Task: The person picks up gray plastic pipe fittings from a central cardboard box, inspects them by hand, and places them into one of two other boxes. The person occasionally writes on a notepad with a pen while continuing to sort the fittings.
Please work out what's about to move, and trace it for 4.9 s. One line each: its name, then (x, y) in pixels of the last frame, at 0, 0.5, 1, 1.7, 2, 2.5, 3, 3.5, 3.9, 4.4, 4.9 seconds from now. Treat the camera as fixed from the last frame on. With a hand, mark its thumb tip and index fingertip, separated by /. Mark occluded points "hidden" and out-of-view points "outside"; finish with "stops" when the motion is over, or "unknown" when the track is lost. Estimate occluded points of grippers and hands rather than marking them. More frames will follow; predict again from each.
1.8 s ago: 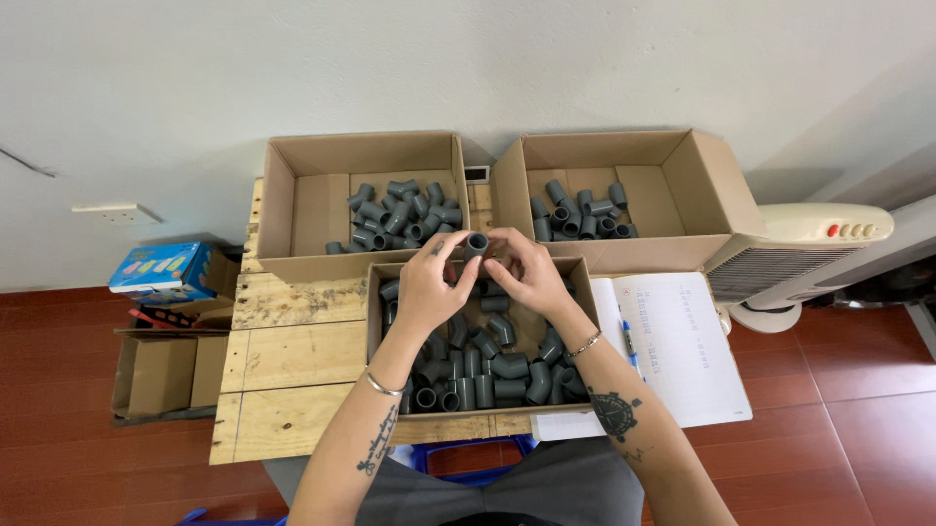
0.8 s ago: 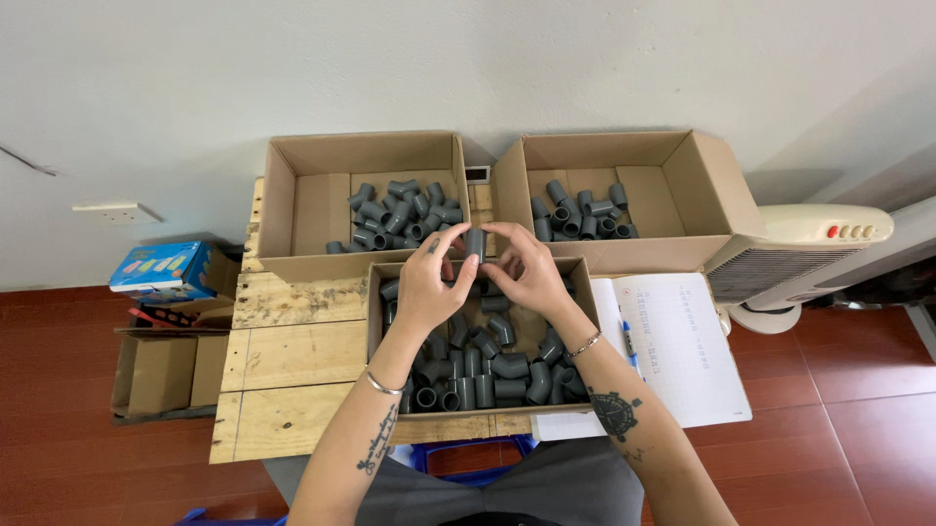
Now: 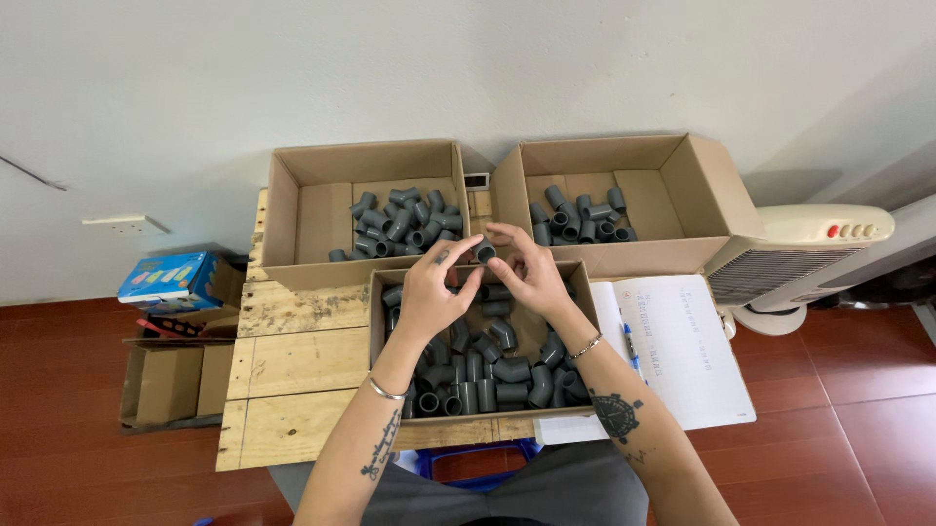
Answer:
left hand: (477, 269)/(482, 237) (475, 265)/(476, 240) (474, 264)/(473, 240) (475, 269)/(471, 244) (474, 265)/(470, 243) (474, 263)/(475, 241) (466, 260)/(470, 223) (464, 258)/(473, 227) (462, 257)/(470, 231) (458, 257)/(473, 240) (472, 272)/(478, 242)

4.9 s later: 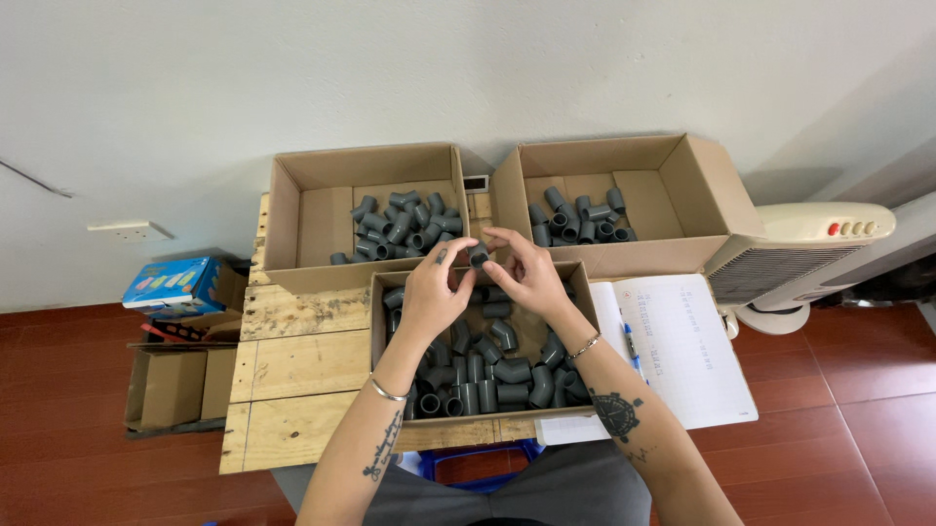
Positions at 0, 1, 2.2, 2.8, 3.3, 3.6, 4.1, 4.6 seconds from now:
gray plastic pipe fitting: (478, 256) (477, 258) (479, 253) (575, 224) hidden hidden hidden hidden
blue ballpoint pen: (632, 346) (632, 346) (632, 346) (632, 346) (632, 346) (641, 365) (693, 359) (734, 380)
right hand: (487, 263)/(485, 232) (499, 250)/(478, 240) (491, 257)/(488, 238) (564, 223)/(573, 221) (635, 297)/(632, 293) (630, 348)/(634, 340) (688, 355)/(698, 346) (689, 367)/(685, 376)

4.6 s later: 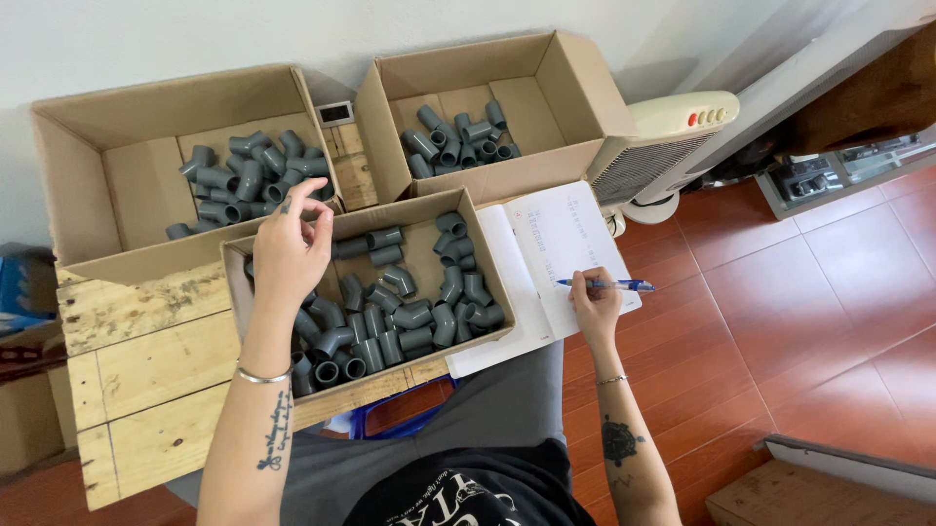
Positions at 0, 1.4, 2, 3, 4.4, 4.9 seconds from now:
blue ballpoint pen: (605, 283) (524, 270) (514, 263) stops
left hand: (327, 217)/(327, 183) (316, 213)/(323, 197) (364, 343)/(362, 341) (336, 209)/(327, 207) (345, 226)/(330, 213) (348, 232)/(336, 204)
right hand: (577, 271)/(575, 280) (528, 252)/(514, 249) (472, 213)/(446, 210) (349, 234)/(340, 200) (366, 208)/(351, 197) (358, 218)/(352, 195)

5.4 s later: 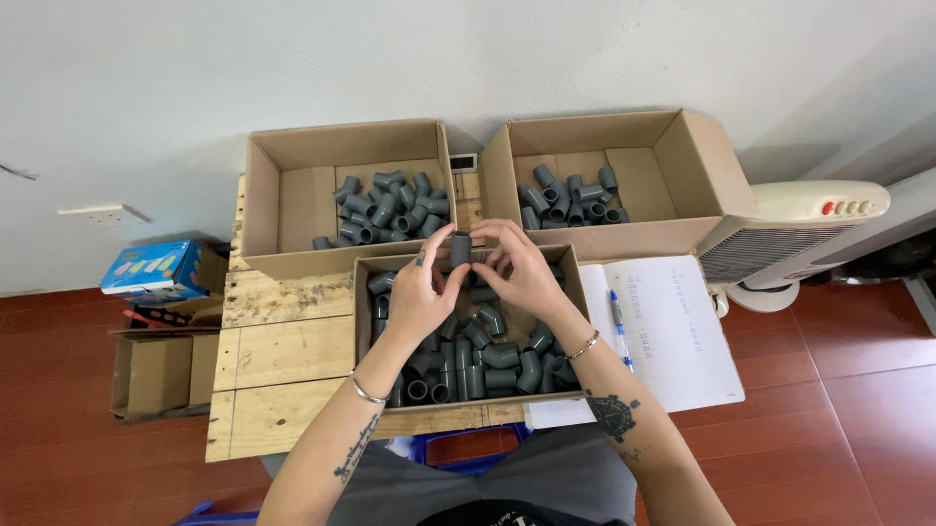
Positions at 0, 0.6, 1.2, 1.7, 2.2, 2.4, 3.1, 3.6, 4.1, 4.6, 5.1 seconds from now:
left hand: (467, 267)/(453, 222) (463, 267)/(466, 238) (461, 268)/(461, 241) (463, 267)/(460, 241) (463, 264)/(444, 248) (463, 264)/(443, 250) (470, 268)/(451, 250) (463, 271)/(463, 232) (468, 274)/(450, 235) stops

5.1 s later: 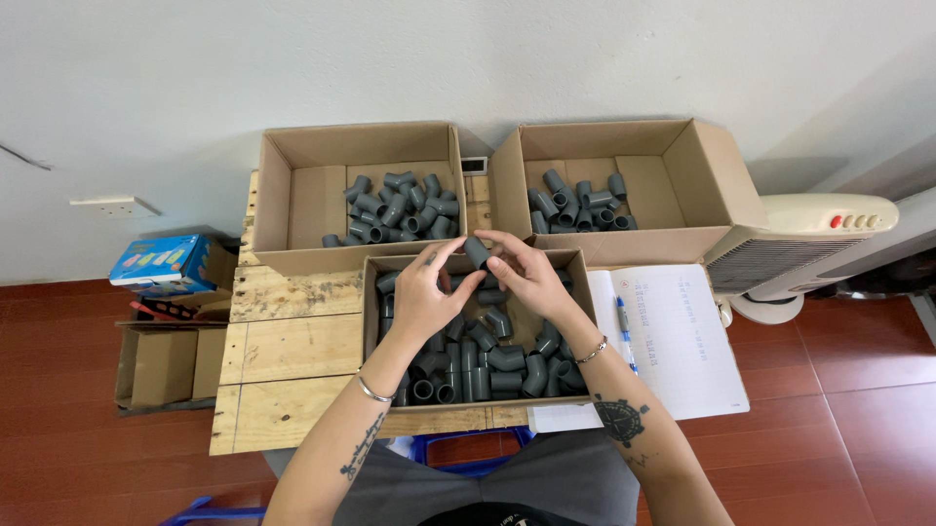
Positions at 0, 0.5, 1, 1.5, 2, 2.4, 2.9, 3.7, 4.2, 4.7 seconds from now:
gray plastic pipe fitting: (477, 251) (470, 254) (481, 247) (478, 253) (479, 260) (478, 253) (473, 256) (474, 258) (465, 255) (458, 255)
right hand: (491, 258)/(476, 235) (485, 272)/(473, 253) (499, 248)/(489, 231) (489, 264)/(482, 234) (485, 274)/(478, 247) (489, 271)/(486, 244) (486, 270)/(483, 244) (489, 274)/(474, 258) (481, 276)/(474, 250) (479, 272)/(473, 251)

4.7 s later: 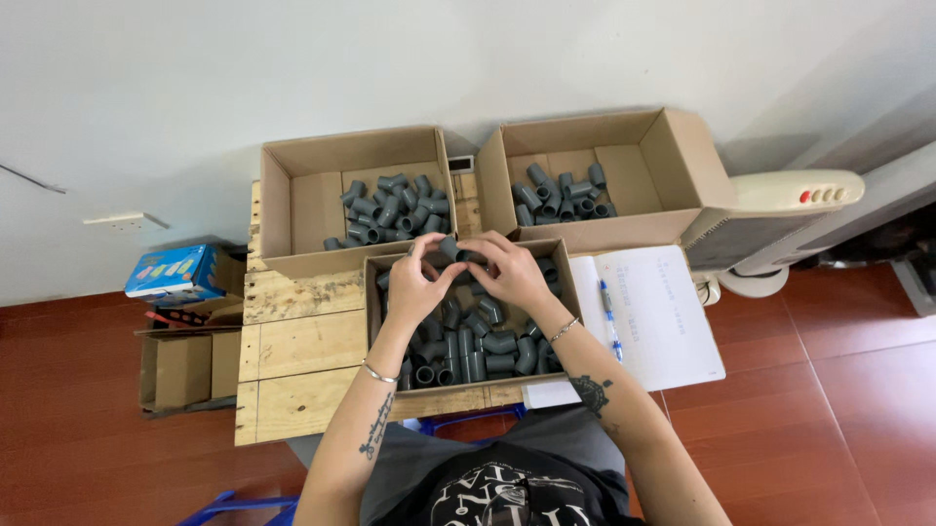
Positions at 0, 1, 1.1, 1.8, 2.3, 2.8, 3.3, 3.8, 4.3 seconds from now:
gray plastic pipe fitting: (448, 250) (471, 234) (504, 214) hidden hidden hidden hidden hidden hidden
blue ballpoint pen: (610, 319) (610, 319) (610, 319) (610, 319) (619, 304) (694, 341) (689, 352) (692, 352) (618, 317)
left hand: (464, 265)/(445, 239) (458, 260)/(449, 234) (454, 262)/(451, 240) (447, 264)/(453, 257) stops
right hand: (467, 264)/(460, 246) (484, 242)/(478, 223) (511, 220)/(510, 207) (610, 294)/(618, 286) (626, 314)/(613, 297) (677, 327)/(674, 331) (678, 333)/(672, 348) (681, 332)/(672, 346) (623, 313)/(613, 310)

